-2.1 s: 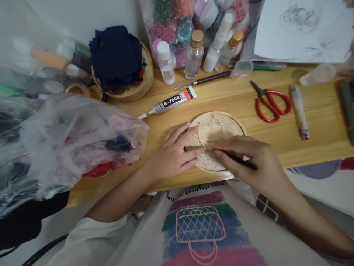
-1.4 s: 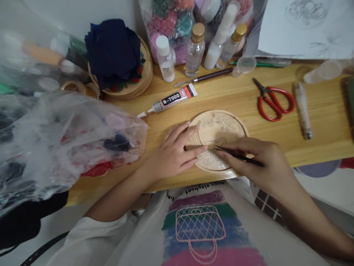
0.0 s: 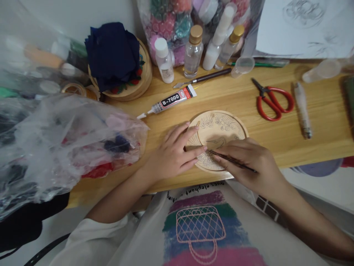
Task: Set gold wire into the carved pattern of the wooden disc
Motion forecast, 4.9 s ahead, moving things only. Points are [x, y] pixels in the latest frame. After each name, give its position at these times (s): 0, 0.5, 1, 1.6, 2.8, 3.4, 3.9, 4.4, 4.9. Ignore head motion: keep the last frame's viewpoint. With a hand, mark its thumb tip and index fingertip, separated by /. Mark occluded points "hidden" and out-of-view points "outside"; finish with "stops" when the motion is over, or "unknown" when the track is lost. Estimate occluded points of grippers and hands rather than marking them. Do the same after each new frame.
black tweezers: [233, 160] [233, 160] [232, 162] [234, 159] [239, 152] [240, 153] [239, 153] [240, 153] [243, 150]
left hand: [195, 157]/[206, 150] [196, 157]/[205, 149] [196, 157]/[206, 150] [195, 156]/[205, 149] [195, 157]/[206, 149] [200, 160]/[206, 150] [209, 166]/[209, 149] stops
right hand: [216, 157]/[212, 156] [217, 156]/[209, 154] [218, 158]/[210, 155] [223, 157]/[213, 153] [230, 157]/[213, 151] [227, 157]/[216, 151] [228, 156]/[217, 152] [228, 156]/[217, 152] [231, 155]/[219, 153]

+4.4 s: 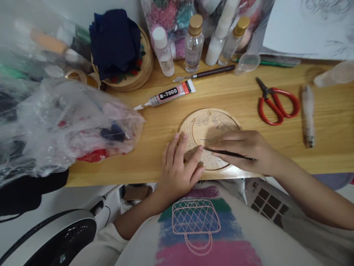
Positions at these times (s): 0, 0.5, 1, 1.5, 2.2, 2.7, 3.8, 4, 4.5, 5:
black tweezers: [230, 154] [233, 151] [234, 150] [234, 150] [235, 150] [236, 149] [236, 156] [237, 153] [238, 149] [237, 148]
right hand: [218, 156]/[208, 150] [221, 155]/[209, 151] [220, 154]/[210, 150] [220, 154]/[212, 151] [220, 155]/[212, 151] [223, 154]/[213, 150] [219, 155]/[212, 151] [223, 155]/[215, 151] [225, 154]/[214, 150] [227, 153]/[214, 150]

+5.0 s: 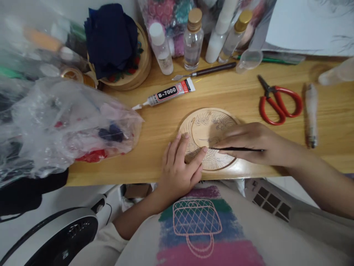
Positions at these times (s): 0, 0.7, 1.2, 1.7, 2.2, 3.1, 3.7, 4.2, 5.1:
round wooden disc with carved pattern: [211, 140] [210, 140] [211, 140] [211, 141] [208, 146] [200, 145] stops
black tweezers: [237, 149] [236, 142] [238, 142] [240, 143] [246, 140] [219, 159] [218, 155] [219, 154] [226, 154]
thin gold wire: [202, 147] [203, 148] [204, 147] [204, 147] [201, 150] [193, 151] stops
left hand: [199, 164]/[206, 149] [200, 165]/[206, 150] [199, 164]/[206, 149] [196, 163]/[205, 149] [196, 175]/[200, 151] [180, 169]/[192, 151] [181, 169]/[192, 152] [193, 170]/[193, 147] [200, 175]/[195, 151]
right hand: [226, 155]/[213, 151] [228, 151]/[212, 151] [228, 151]/[218, 151] [228, 151]/[218, 151] [226, 148]/[219, 142] [207, 161]/[197, 156] [208, 159]/[196, 158] [208, 159]/[198, 156] [215, 160]/[204, 156]

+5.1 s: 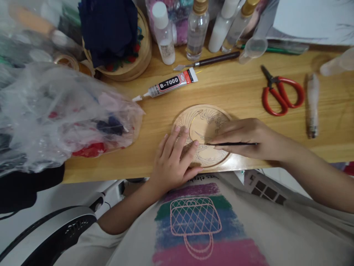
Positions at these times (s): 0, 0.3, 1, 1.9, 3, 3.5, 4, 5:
black tweezers: [231, 144] [231, 144] [228, 144] [229, 142] hidden [232, 137] [231, 135] [226, 155]
left hand: [204, 167]/[197, 143] [204, 167]/[198, 143] [203, 166]/[197, 143] [201, 167]/[200, 143] [204, 168]/[201, 145] [203, 168]/[200, 145] [204, 168]/[201, 145] [187, 171]/[195, 147]

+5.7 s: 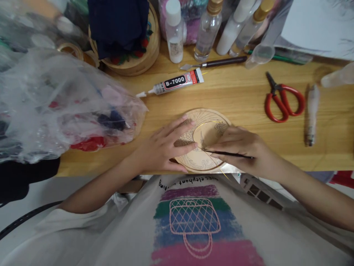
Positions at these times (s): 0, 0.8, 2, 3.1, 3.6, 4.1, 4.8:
black tweezers: [228, 154] [223, 144] [224, 147] hidden [242, 145] [276, 152] [251, 158]
left hand: [187, 172]/[196, 146] [188, 172]/[195, 147] [189, 172]/[195, 147] [187, 173]/[198, 144] [188, 172]/[199, 148] [188, 173]/[199, 148] [198, 175]/[203, 147]

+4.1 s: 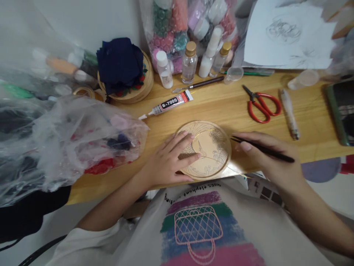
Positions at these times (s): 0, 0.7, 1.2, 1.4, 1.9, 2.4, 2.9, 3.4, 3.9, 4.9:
round wooden disc with carved pattern: [202, 150] [203, 150] [203, 149] [204, 149] [203, 148] [203, 148] [204, 149] [203, 149] [203, 149] [200, 136]
black tweezers: [263, 149] [246, 158] [233, 177] [231, 180] [225, 182] [221, 181] [220, 180] [220, 181] [220, 181] [256, 159]
thin gold wire: [200, 155] [202, 154] [203, 154] [203, 154] [203, 155] [203, 155] [203, 154] [202, 154] [203, 153] [199, 138]
left hand: [194, 181]/[200, 156] [203, 182]/[203, 155] [205, 181]/[203, 155] [205, 182]/[204, 154] [205, 182]/[204, 155] [205, 183]/[203, 154] [205, 184]/[204, 154] [203, 180]/[203, 154] [204, 181]/[205, 154] [203, 160]/[204, 139]
right hand: [240, 143]/[235, 137] [230, 151]/[226, 139] [220, 168]/[215, 162] [218, 171]/[214, 166] [212, 175]/[207, 167] [212, 171]/[205, 164] [212, 171]/[204, 163] [212, 172]/[204, 164] [212, 172]/[204, 164] [249, 141]/[238, 134]

